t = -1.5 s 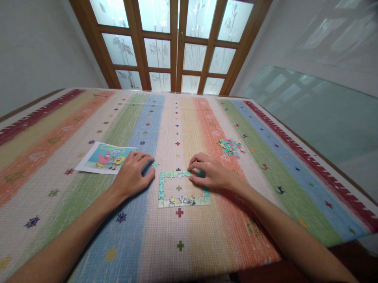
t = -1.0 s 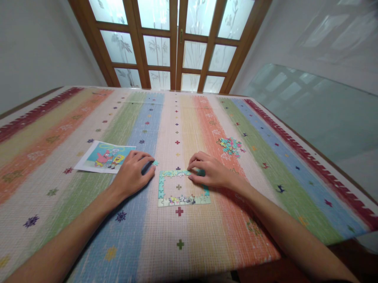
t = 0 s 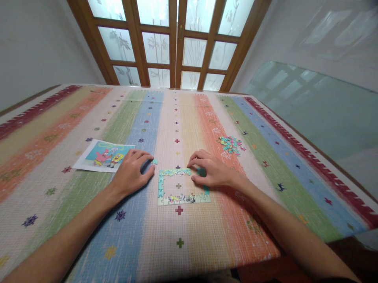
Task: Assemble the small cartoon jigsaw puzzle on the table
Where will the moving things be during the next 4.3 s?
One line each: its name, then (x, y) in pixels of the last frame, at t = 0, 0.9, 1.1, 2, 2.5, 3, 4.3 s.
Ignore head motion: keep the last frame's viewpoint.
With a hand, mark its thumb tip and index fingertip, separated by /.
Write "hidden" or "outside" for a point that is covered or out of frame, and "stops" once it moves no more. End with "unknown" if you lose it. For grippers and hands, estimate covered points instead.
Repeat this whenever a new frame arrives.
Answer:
turquoise jigsaw edge piece: (190, 171) (190, 171) (190, 171) (187, 160) hidden hidden hidden
left hand: (154, 165)/(154, 161) (153, 165)/(155, 163) (153, 165)/(155, 163) (164, 175)/(167, 170) (167, 175)/(170, 171) stops
right hand: (195, 177)/(189, 172) (191, 175)/(191, 173) (192, 176)/(191, 173) (188, 163)/(185, 161) (182, 172)/(181, 170) (180, 178)/(177, 179) (181, 177)/(177, 178)

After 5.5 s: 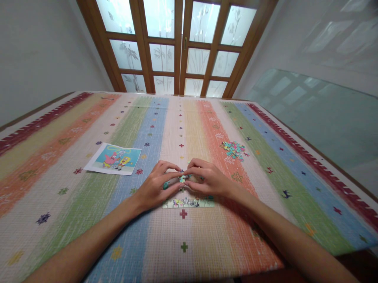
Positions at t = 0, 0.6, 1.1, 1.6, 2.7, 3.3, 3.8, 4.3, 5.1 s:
turquoise jigsaw edge piece: hidden (190, 164) (190, 164) (190, 164) (190, 164) (175, 174) (174, 175) stops
left hand: (181, 184)/(185, 175) (170, 177)/(174, 171) (168, 176)/(171, 174) (168, 176)/(171, 176) (168, 177)/(171, 176) (169, 177)/(172, 176) (168, 177)/(172, 177) (168, 178)/(172, 176) (170, 181)/(175, 181)
right hand: (187, 182)/(183, 177) (197, 177)/(196, 176) (194, 177)/(193, 177) (193, 178)/(194, 178) (191, 167)/(192, 167) (177, 173)/(178, 174) (177, 171)/(175, 173) (177, 188)/(175, 186) (181, 190)/(174, 186)

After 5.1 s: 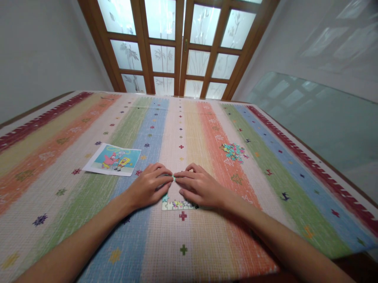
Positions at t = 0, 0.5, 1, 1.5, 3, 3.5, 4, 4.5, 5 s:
turquoise jigsaw edge piece: hidden hidden hidden (161, 167) (187, 188) (198, 176) stops
left hand: (170, 182)/(175, 183) (172, 184)/(176, 184) (166, 180)/(173, 175) (158, 171)/(161, 166) (186, 190)/(183, 189) (167, 173)/(169, 172) (167, 177)/(167, 178) stops
right hand: (181, 192)/(174, 188) (200, 174)/(195, 172) (207, 174)/(204, 174) (206, 177)/(205, 178) (191, 194)/(187, 186) (200, 179)/(200, 177) (199, 179)/(198, 176) (198, 181)/(195, 179) (204, 178)/(199, 177)

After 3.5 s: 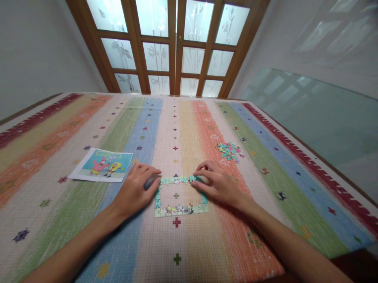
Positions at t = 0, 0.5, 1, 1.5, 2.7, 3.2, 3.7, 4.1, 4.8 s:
partly assembled jigsaw border: (181, 196) (181, 196) (181, 196) (181, 196) (182, 195) (180, 188) (181, 183) (181, 181) (181, 180)
turquoise jigsaw edge piece: (192, 178) (191, 179) (190, 180) (191, 180) (190, 179) (189, 173) (190, 169) stops
turquoise jigsaw edge piece: (167, 181) (167, 181) (167, 181) (167, 181) (168, 181) (168, 174) (168, 170) stops
left hand: (159, 178)/(162, 176) (159, 181)/(160, 183) (160, 181)/(160, 183) (161, 182)/(161, 183) (159, 218)/(167, 179) (157, 202)/(164, 172) (159, 199)/(160, 167) (159, 195)/(160, 161) (161, 195)/(160, 161)
right hand: (194, 182)/(194, 180) (193, 182)/(193, 179) (192, 185)/(189, 182) (198, 181)/(193, 180) (205, 216)/(194, 177) (203, 205)/(194, 173) (204, 199)/(197, 166) (203, 196)/(197, 165) (203, 195)/(198, 161)

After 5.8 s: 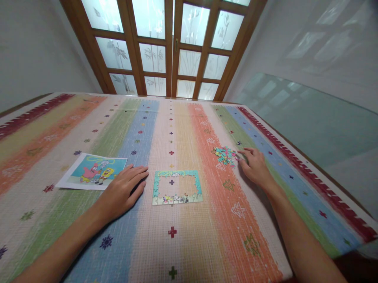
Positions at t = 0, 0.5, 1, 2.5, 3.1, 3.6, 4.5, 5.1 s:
multicolored inner jigsaw piece: hidden hidden hidden hidden hidden (234, 160) (211, 167) (178, 183)
right hand: (240, 158)/(236, 153) (228, 165)/(224, 165) (224, 161)/(219, 158) (219, 160)/(219, 152) (228, 165)/(228, 158) (234, 162)/(233, 162) (214, 169)/(212, 165) (177, 187)/(179, 183)

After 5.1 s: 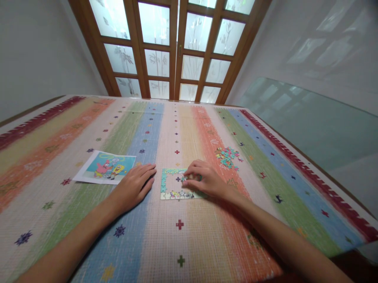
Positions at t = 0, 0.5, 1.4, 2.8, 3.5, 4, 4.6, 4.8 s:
right hand: (183, 184)/(185, 180) (180, 181)/(182, 178) (182, 176)/(181, 179) (182, 179)/(180, 179) (182, 179)/(181, 181) (182, 177)/(180, 177) (231, 148)/(229, 148) (234, 149)/(234, 148)

